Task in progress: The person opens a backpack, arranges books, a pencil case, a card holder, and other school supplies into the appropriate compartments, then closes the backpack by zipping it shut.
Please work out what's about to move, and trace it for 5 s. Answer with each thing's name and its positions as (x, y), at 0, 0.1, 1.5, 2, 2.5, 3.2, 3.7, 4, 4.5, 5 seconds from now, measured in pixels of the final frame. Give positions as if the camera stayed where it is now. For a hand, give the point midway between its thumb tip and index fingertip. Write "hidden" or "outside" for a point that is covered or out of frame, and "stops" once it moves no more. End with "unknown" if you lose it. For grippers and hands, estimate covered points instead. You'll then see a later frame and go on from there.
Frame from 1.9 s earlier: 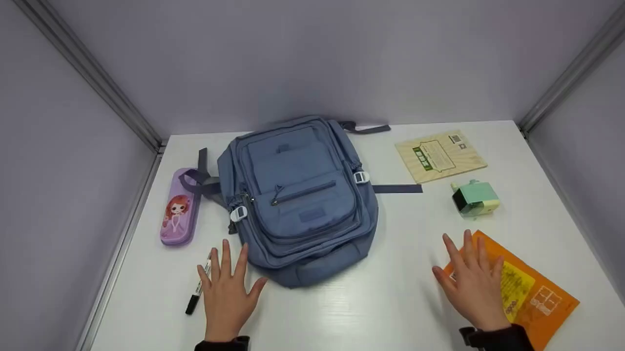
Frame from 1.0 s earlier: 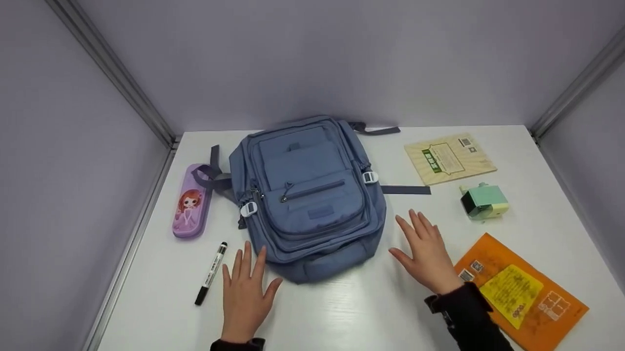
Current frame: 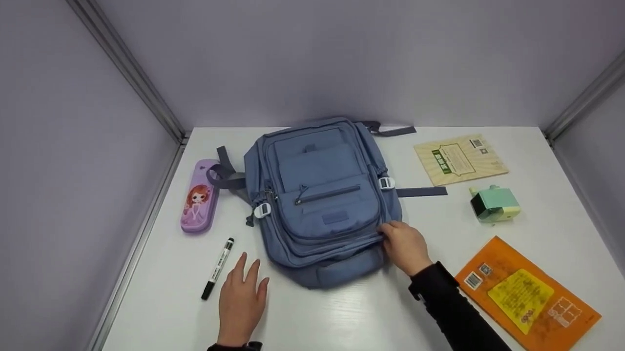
blue backpack: (322, 201) (329, 206) (345, 217) (344, 217) (345, 217) (345, 217) (350, 208) (352, 201) stops
left hand: (264, 267) (263, 266) (268, 223) (267, 235) (271, 267) (306, 293) (336, 281) (349, 272) (375, 273) (378, 271)
right hand: (384, 233) (390, 241) (375, 278) (373, 277) (373, 276) (372, 275) (369, 265) (369, 254) (373, 244) (378, 245)

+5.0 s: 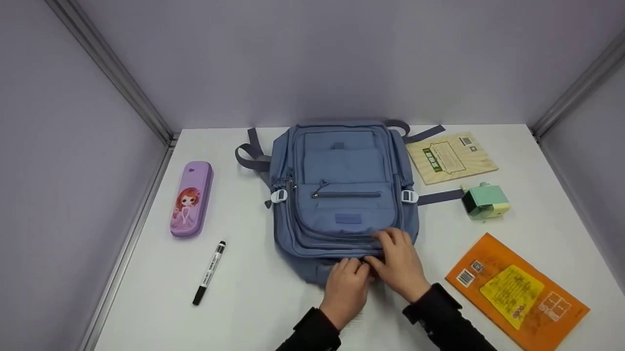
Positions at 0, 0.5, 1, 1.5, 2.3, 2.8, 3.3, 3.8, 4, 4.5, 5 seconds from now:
left hand: (370, 271) (345, 265) (342, 263) (342, 267) (336, 280) (334, 284) (336, 281) (336, 279) stops
right hand: (370, 245) (375, 271) (378, 270) (404, 259) (434, 210) (425, 186) (420, 185) (388, 210) (362, 248) (361, 254) (411, 243)

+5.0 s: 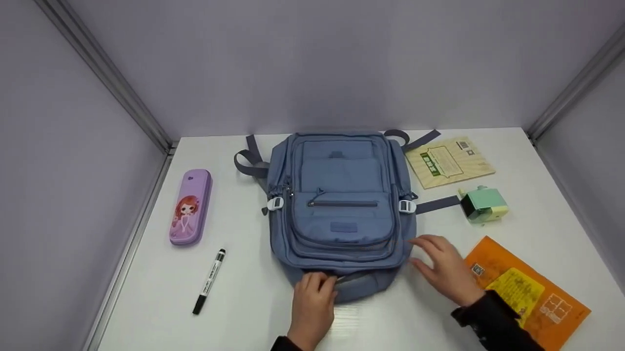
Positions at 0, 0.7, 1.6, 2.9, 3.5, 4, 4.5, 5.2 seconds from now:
orange book with yellow label: (520, 294) (512, 297) hidden (477, 316) (464, 314) (467, 307) (439, 293) (365, 228)
left hand: (335, 282) (317, 268) (309, 260) (310, 241) (310, 222) (305, 186) (306, 180) (313, 185)
right hand: (410, 248) (524, 278) unknown

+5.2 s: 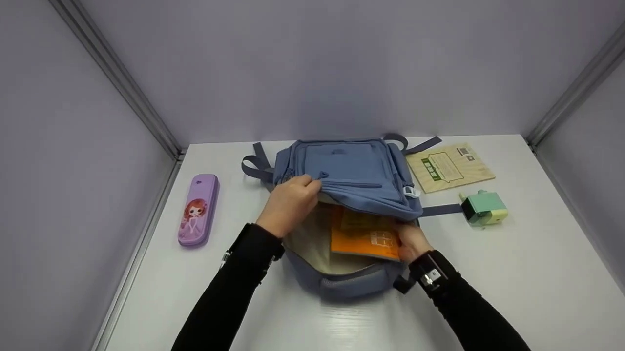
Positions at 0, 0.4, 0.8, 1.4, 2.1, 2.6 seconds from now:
orange book with yellow label: (366, 228) (358, 218) (355, 220) (355, 219) hidden hidden
right hand: (384, 217) (386, 203) (361, 240) (346, 232) (337, 216) unknown

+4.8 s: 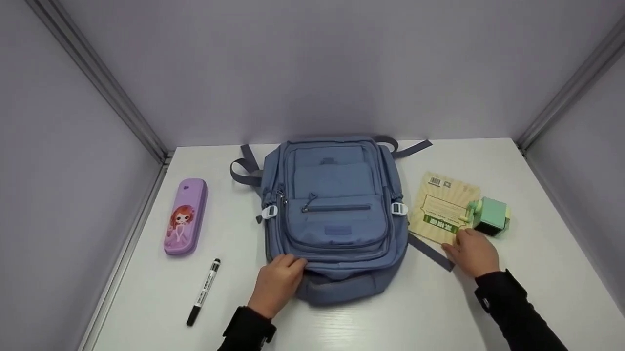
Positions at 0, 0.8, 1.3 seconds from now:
beige and green book: (444, 209) (445, 211) (456, 198)
right hand: (450, 242) (450, 246) (457, 226)

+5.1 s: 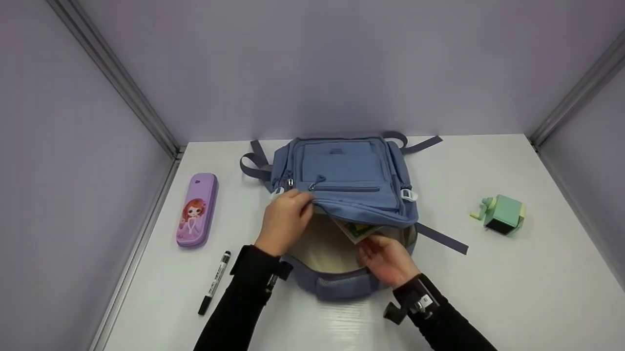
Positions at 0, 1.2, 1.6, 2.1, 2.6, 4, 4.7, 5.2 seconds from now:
left hand: (312, 199) (312, 207) (313, 234) (313, 260) (314, 262) (321, 271) stops
right hand: (367, 231) (378, 242) (421, 244) (429, 216) (425, 203) (419, 210) (423, 224) (430, 244)

